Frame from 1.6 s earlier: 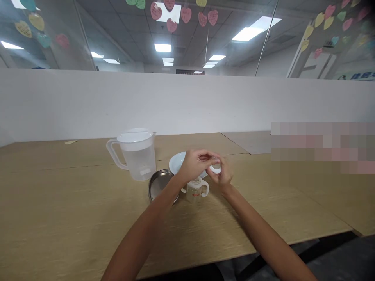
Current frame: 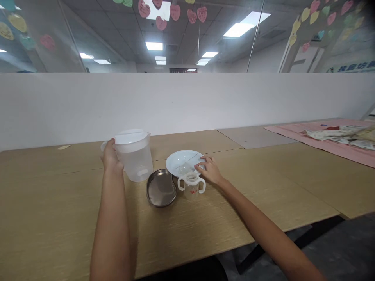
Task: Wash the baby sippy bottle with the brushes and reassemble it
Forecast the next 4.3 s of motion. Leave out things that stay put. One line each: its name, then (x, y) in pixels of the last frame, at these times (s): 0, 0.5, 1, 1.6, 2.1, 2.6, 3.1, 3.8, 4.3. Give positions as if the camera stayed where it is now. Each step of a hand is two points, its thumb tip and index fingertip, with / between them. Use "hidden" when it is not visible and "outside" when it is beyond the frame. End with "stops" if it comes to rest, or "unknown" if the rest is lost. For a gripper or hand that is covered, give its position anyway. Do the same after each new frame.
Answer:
clear plastic pitcher with white lid: hidden hidden (140, 148) (147, 145) (147, 144) (147, 144) (146, 144) (151, 144) (161, 148)
right hand: (196, 166)/(196, 167) (212, 154)/(211, 156) (214, 166)/(217, 164) stops

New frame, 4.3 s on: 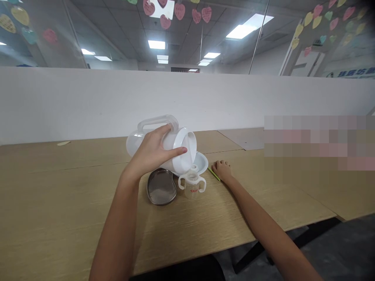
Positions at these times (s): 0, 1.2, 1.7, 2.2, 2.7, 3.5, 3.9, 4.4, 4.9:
clear plastic pitcher with white lid: (163, 146) hidden hidden (133, 155) stops
yellow sponge brush with green handle: (214, 173) (214, 173) (214, 173) (214, 173) (214, 173) (212, 165) (215, 152) (207, 142) (209, 144)
straw with disc and white weighted ball: hidden hidden hidden hidden hidden hidden (185, 159) (184, 148) (189, 148)
right hand: (213, 166)/(217, 165) (213, 166)/(217, 165) (214, 165)/(217, 166) (208, 169)/(210, 170) (208, 168)/(210, 169) (209, 167)/(211, 169) (217, 161)/(217, 162) (211, 156)/(209, 151) (207, 160)/(204, 161)

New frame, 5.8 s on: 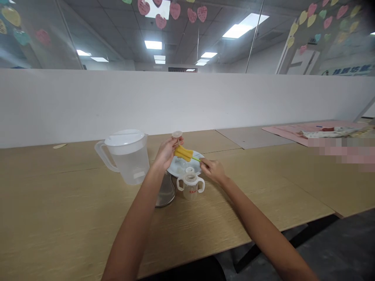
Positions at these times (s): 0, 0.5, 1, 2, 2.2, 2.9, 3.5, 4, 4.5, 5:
yellow sponge brush with green handle: (189, 156) (190, 157) (194, 152) (196, 149) (194, 152) (194, 155) (194, 157) (201, 149) stops
straw with disc and white weighted ball: (177, 145) (174, 147) (155, 183) (152, 185) stops
clear dome bottle cap: (182, 165) (182, 165) (182, 165) (184, 162) (179, 151) (188, 151) (183, 151) (161, 175) (165, 179) (165, 179)
left hand: (177, 139)/(181, 137) (174, 140)/(177, 143) (163, 171)/(159, 172) (186, 168)/(187, 158) (184, 158)/(179, 143) (193, 161)/(195, 147) (187, 160)/(188, 144) (168, 172)/(161, 167) (166, 182)/(167, 173) (178, 168)/(181, 166)
right hand: (202, 164)/(199, 163) (204, 163)/(202, 160) (207, 161)/(204, 159) (208, 159)/(205, 158) (207, 161)/(204, 159) (201, 163)/(205, 167) (202, 162)/(208, 169) (207, 156)/(213, 163) stops

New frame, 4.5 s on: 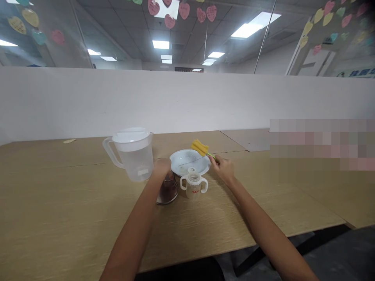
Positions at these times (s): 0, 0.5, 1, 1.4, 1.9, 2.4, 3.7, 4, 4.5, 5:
sippy bottle with white handles: (194, 187) (194, 187) (194, 187) (194, 187) (194, 187) (194, 187) (194, 187) (194, 187) (197, 191) (187, 150)
yellow sponge brush with green handle: (204, 151) (203, 151) (194, 164) (199, 159) (200, 155) (202, 155) (202, 154) (202, 154) (208, 149) (219, 142)
white screw collar ring: (192, 170) (192, 170) (192, 170) (192, 170) (192, 170) (190, 169) (165, 183) (167, 186) stops
clear silicone nipple: (182, 168) (182, 166) (181, 156) (162, 179) hidden hidden hidden hidden hidden hidden
left hand: (169, 181)/(170, 172) (181, 167)/(184, 166) (180, 154)/(179, 154) (160, 178)/(163, 178) (181, 169)/(183, 170) (189, 171)/(187, 169) (172, 182)/(164, 180) (182, 169)/(177, 166) (202, 192)/(204, 176) (193, 156)/(190, 141)
right hand: (210, 158)/(215, 164) (209, 158)/(215, 165) (205, 165)/(212, 170) (208, 163)/(214, 168) (208, 161)/(214, 167) (209, 160)/(215, 167) (210, 160)/(217, 167) (210, 160)/(217, 167) (217, 158)/(218, 164) (222, 155)/(222, 153)

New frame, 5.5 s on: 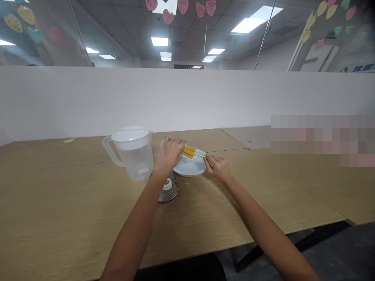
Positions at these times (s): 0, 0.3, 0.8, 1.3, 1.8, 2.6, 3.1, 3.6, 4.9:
sippy bottle with white handles: (172, 150) (183, 153) (194, 154) (202, 186) stops
yellow sponge brush with green handle: (193, 153) (197, 158) (215, 158) (213, 165) (213, 174) stops
thin wire straw brush: (192, 159) (192, 159) (192, 159) (192, 159) (192, 159) (183, 155) (199, 132) (209, 125) (202, 134)
straw with disc and white weighted ball: (156, 181) (156, 181) (156, 181) (156, 181) (156, 181) (155, 180) (160, 163) (184, 153) (192, 154)
left hand: (179, 152)/(185, 145) (189, 157)/(196, 154) (204, 155)/(199, 140) (211, 190)/(213, 179) unknown
right hand: (205, 159)/(205, 158) (201, 161)/(202, 161) (222, 162)/(225, 166) (213, 174)/(218, 177) (206, 152)/(210, 150) (192, 148)/(190, 148) (195, 130)/(193, 140) (214, 119)/(207, 133) (210, 117)/(206, 134)

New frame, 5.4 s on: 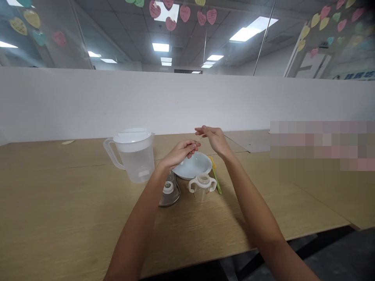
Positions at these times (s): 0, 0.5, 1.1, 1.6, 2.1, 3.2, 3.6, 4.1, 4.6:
thin wire straw brush: (202, 137) (243, 131) (205, 151) (195, 163) (191, 166) (191, 166) (191, 166) hidden hidden
white screw collar ring: (168, 187) (168, 187) (168, 187) (168, 187) (168, 187) (169, 167) (176, 160) (187, 145) (211, 152)
straw with disc and white weighted ball: (190, 152) (192, 152) (193, 151) (199, 159) (196, 162) (203, 162) (207, 165) hidden hidden
clear silicone nipple: hidden hidden hidden hidden hidden (169, 163) (176, 156) (187, 141) hidden
left hand: (199, 145)/(200, 149) (196, 147)/(198, 148) (194, 148)/(191, 148) (190, 174)/(188, 170) (171, 182)/(169, 179) (167, 162)/(172, 164) (176, 154)/(180, 152) (184, 134)/(186, 134) (208, 149)/(217, 149)
right hand: (203, 124)/(197, 130) (249, 121)/(236, 126) (191, 149)/(190, 148) (196, 160)/(194, 160) (191, 159)/(189, 161) (202, 161)/(199, 162) (207, 167)/(204, 165) (177, 147)/(181, 128) (202, 150)/(203, 144)

